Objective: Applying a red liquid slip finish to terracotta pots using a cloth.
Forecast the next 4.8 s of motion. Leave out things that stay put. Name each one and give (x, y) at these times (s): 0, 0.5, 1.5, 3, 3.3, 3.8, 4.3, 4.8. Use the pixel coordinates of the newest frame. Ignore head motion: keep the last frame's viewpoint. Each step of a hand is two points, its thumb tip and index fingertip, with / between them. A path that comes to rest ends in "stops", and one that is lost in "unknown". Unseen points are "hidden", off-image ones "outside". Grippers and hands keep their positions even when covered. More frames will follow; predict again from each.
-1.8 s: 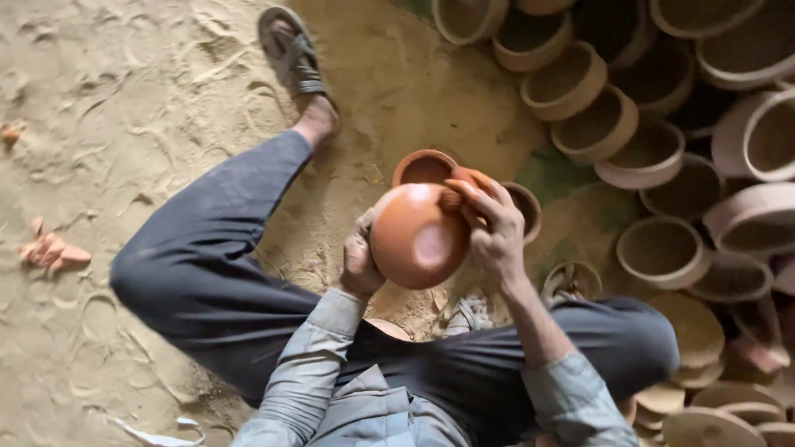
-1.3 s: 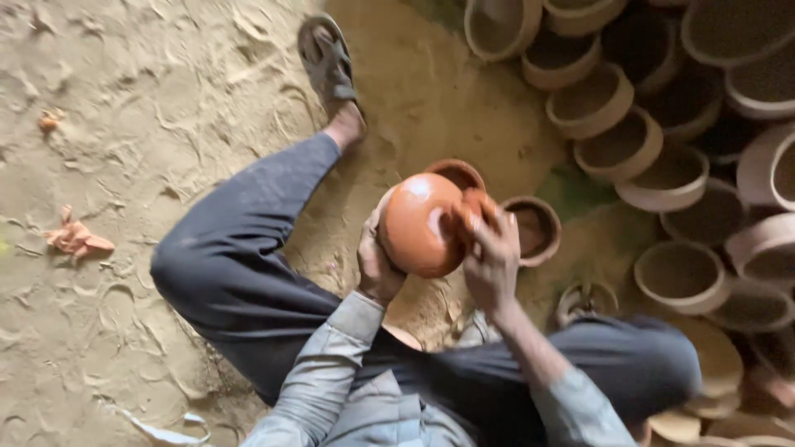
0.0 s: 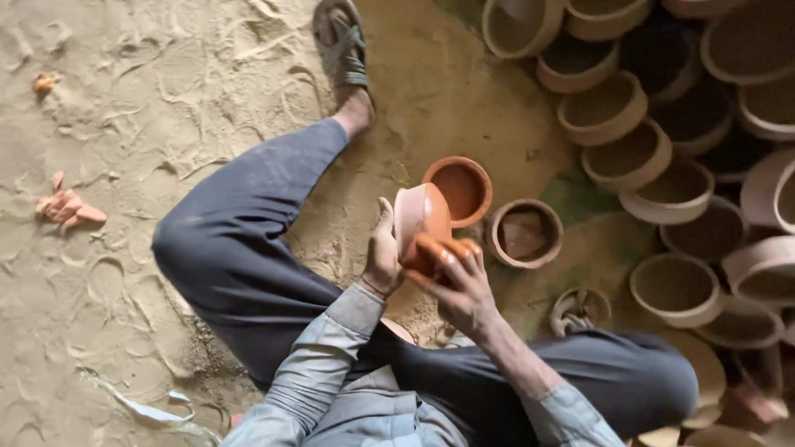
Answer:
round terracotta pot: (421, 227) (429, 236) (432, 253) (431, 251) (435, 251) (437, 250) (438, 253) (438, 245)
red slip-soaked cloth: (435, 255) (436, 255) (458, 249) (459, 259) (479, 207) (481, 208) (486, 209) (486, 199)
left hand: (380, 201)/(425, 194) (379, 191)/(446, 217) (395, 187)/(460, 225) (398, 178)/(457, 228) (437, 218)/(440, 238) (423, 198)/(454, 227) (427, 208)/(455, 226) (422, 193)/(462, 231)
right hand: (434, 279)/(408, 270) (439, 281)/(414, 268) (464, 275)/(435, 262) (460, 294)/(433, 271) (479, 220)/(472, 200) (480, 221)/(474, 201) (479, 223)/(478, 200) (483, 211)/(480, 190)

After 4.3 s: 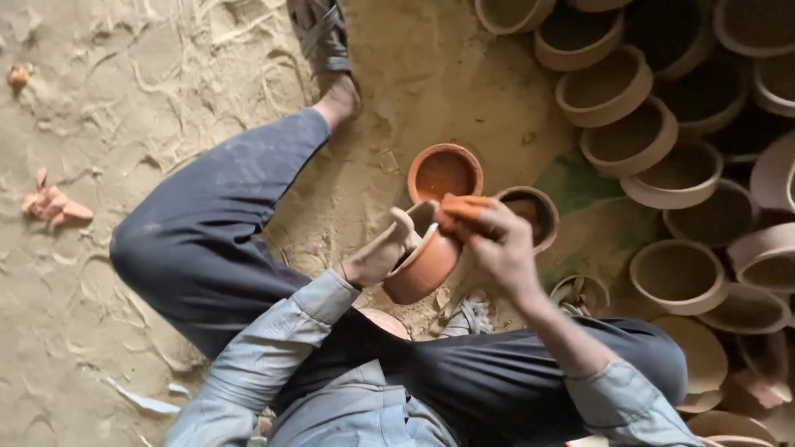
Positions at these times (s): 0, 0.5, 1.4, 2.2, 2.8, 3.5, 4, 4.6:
round terracotta pot: (421, 253) (422, 245) (425, 241) (508, 218) stops
red slip-soaked cloth: (455, 215) (455, 202) (512, 199) (686, 248) (517, 182) (527, 185) (522, 229) (531, 237)
left hand: (399, 213)/(434, 227) (396, 195)/(440, 233) (424, 214)/(450, 218) (510, 289)/(547, 244) (490, 321)/(491, 278) (441, 334)/(432, 307) (444, 333)/(434, 308) (443, 329)/(447, 300)
right hand: (449, 229)/(445, 206) (454, 215)/(449, 194) (517, 169)/(495, 168) (706, 248)/(726, 218) (522, 211)/(503, 196) (523, 199)/(539, 173) (524, 239)/(521, 230) (518, 254)/(517, 253)

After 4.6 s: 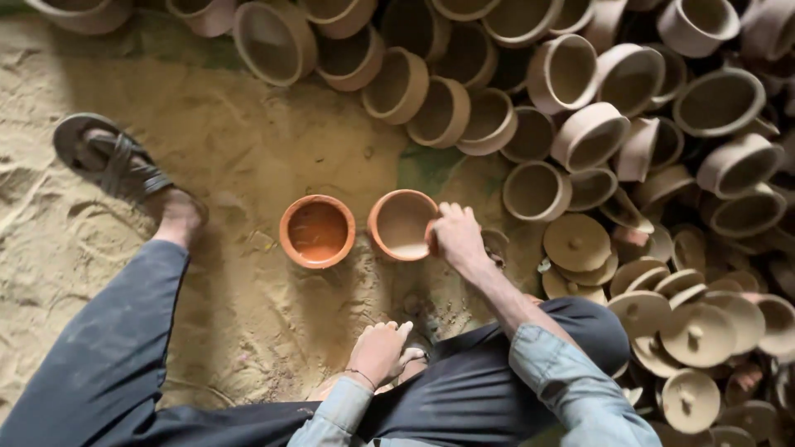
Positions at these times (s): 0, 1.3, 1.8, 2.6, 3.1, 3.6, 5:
round terracotta pot: (404, 225) (382, 227) (442, 278) (551, 360) (559, 317) (559, 317) hidden
red slip-soaked cloth: (432, 232) (669, 278) (688, 318) (698, 320) (458, 179) (412, 139) (480, 122)
left hand: (419, 354)/(406, 327) (388, 275)/(385, 264) (435, 325)/(429, 303) (509, 388)/(509, 382) (353, 289)/(351, 276) (351, 164)/(336, 143) (282, 216)/(305, 200)
right hand: (432, 251)/(431, 251) (661, 290)/(685, 250) (683, 335)/(713, 290) (694, 346)/(737, 316) (585, 237)/(604, 221) (442, 129)/(428, 113) (494, 114)/(484, 99)

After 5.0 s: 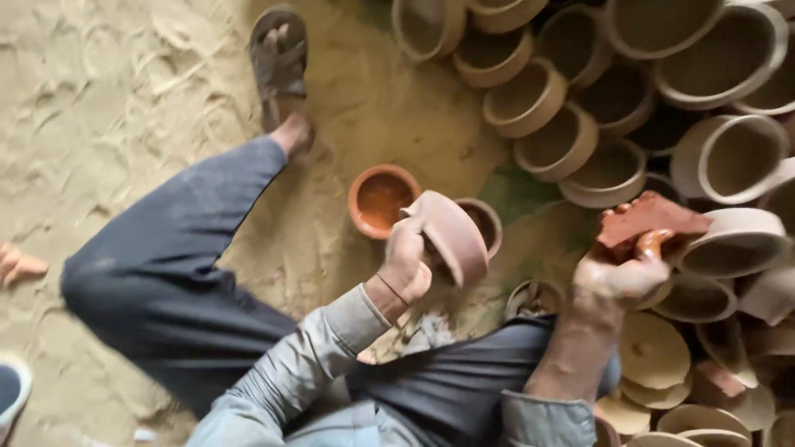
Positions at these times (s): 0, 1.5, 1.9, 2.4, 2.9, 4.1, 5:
red slip-soaked cloth: (646, 223) (590, 218) (573, 207) (516, 201) (512, 202) hidden (401, 191)
round terracotta pot: (447, 238) (302, 305) (335, 278) (385, 286) (402, 293) (335, 223) (328, 229)
left hand: (417, 200)/(441, 197) (233, 342)/(311, 332) (344, 338)/(350, 306) (405, 346)/(398, 335) (374, 332)/(381, 324) (272, 211)/(307, 198) (277, 228)/(311, 223)
right hand: (667, 225)/(665, 204) (625, 221)/(603, 196) (605, 217)/(610, 198) (554, 201)/(526, 177) (543, 197)/(518, 176) (395, 195)/(384, 168) (415, 197)/(408, 173)

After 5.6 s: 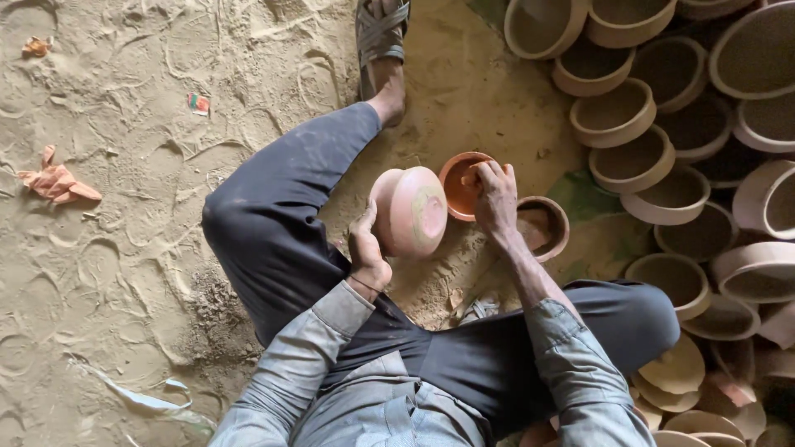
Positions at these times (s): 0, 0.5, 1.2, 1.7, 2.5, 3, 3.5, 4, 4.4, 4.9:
red slip-soaked cloth: (470, 181) (464, 185) (480, 194) (521, 178) (531, 158) (534, 172) (518, 185) (495, 211) (514, 192) (465, 223)
round terracotta pot: (409, 212) (399, 214) (448, 199) (468, 203) (460, 203) (469, 214) (471, 193) (451, 190) (450, 199) (445, 202)
left hand: (366, 200)/(386, 195) (382, 202)/(394, 202) (427, 155)/(449, 160) (452, 176)/(467, 187) (422, 168)/(452, 165) (437, 201)/(450, 194) (427, 167)/(456, 152) (408, 162)/(439, 150) (404, 176)/(431, 167) (408, 183)/(448, 180)
right hand: (477, 184)/(469, 179) (484, 197)/(469, 174) (489, 220)/(492, 182) (524, 205)/(518, 163) (532, 190)/(515, 159) (528, 196)/(523, 169) (520, 218)/(512, 186) (495, 218)/(497, 198) (512, 206)/(522, 180) (464, 251)/(443, 235)

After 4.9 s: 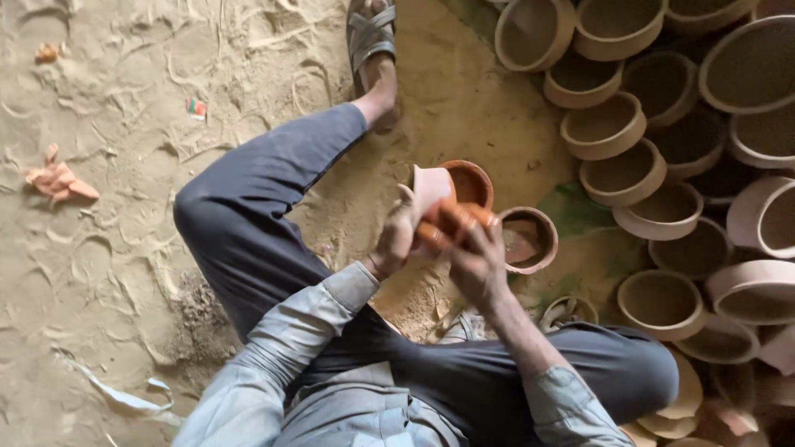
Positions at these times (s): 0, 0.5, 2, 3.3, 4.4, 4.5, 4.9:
red slip-soaked cloth: (447, 223) (436, 242) (444, 224) (437, 249) (448, 246) (449, 246) (440, 231)
round terracotta pot: (431, 205) (429, 221) (422, 249) (419, 250) (422, 232) (423, 225) (421, 218)
left hand: (394, 185)/(435, 184) (387, 182)/(446, 202) (404, 191)/(461, 221) (404, 191)/(426, 236) (379, 165)/(457, 200) (379, 161)/(450, 193) (373, 163)/(447, 183)
right hand: (446, 252)/(424, 235) (427, 266)/(409, 257) (450, 240)/(433, 231) (434, 273)/(415, 264) (456, 277)/(436, 255) (458, 279)/(436, 261) (451, 260)/(427, 240)

